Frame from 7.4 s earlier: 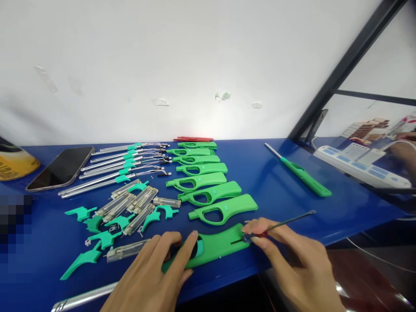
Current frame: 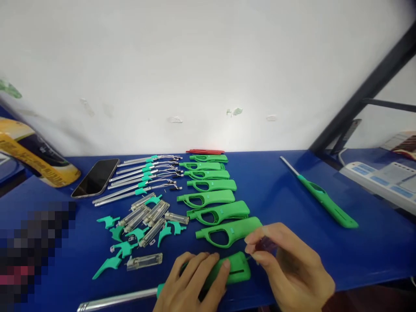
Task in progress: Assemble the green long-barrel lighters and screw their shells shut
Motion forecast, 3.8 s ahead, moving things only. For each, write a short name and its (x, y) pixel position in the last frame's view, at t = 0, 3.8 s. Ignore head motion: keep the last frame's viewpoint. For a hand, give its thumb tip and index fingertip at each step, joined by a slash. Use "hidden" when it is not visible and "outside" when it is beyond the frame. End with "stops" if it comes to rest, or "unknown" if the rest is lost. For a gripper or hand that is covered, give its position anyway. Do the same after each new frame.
green long-barrel lighter: (192, 280) (169, 291)
red and clear handled screwdriver: (261, 246) (225, 258)
left hand: (214, 276)/(227, 264) (186, 292)/(206, 271)
right hand: (254, 249)/(267, 233) (232, 254)/(221, 244)

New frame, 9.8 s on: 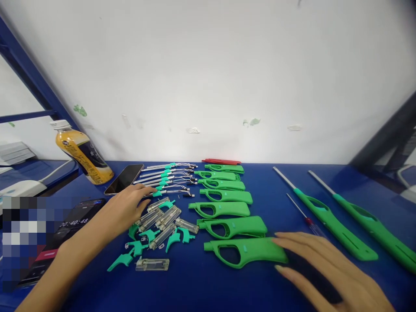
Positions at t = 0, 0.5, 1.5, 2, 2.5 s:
green shell cover half: (247, 250) (248, 254) (283, 226) stops
green shell base half: (247, 256) (248, 260) (249, 261) (247, 294) (252, 297)
metal barrel with teal collar and wires: (157, 194) (156, 193) hidden (185, 301) (180, 298)
right hand: (284, 267)/(278, 240) (274, 263)/(263, 243) (269, 278)/(259, 258) (258, 297)/(249, 276) (261, 305)/(253, 286)

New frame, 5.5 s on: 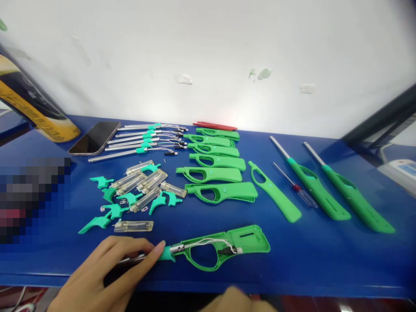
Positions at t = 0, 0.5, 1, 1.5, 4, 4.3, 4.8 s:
metal barrel with teal collar and wires: hidden hidden (165, 254) (165, 254) (167, 240) stops
teal plastic trigger: (172, 198) (172, 198) (172, 198) (172, 198) (172, 198) (172, 199) (204, 253)

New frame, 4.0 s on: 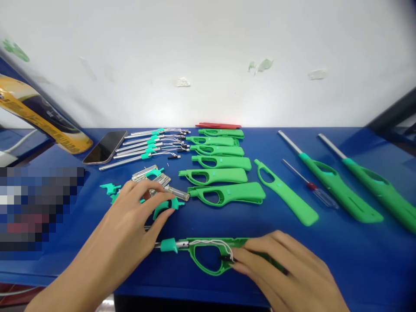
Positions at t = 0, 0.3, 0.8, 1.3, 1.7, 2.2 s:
teal plastic trigger: (175, 203) (175, 202) (207, 259) (216, 259) (211, 254) (217, 255)
left hand: (171, 204)/(177, 198) (173, 204)/(178, 197) (170, 280)/(198, 266) (168, 259)/(203, 253) (165, 257)/(202, 246) (185, 246)/(206, 247)

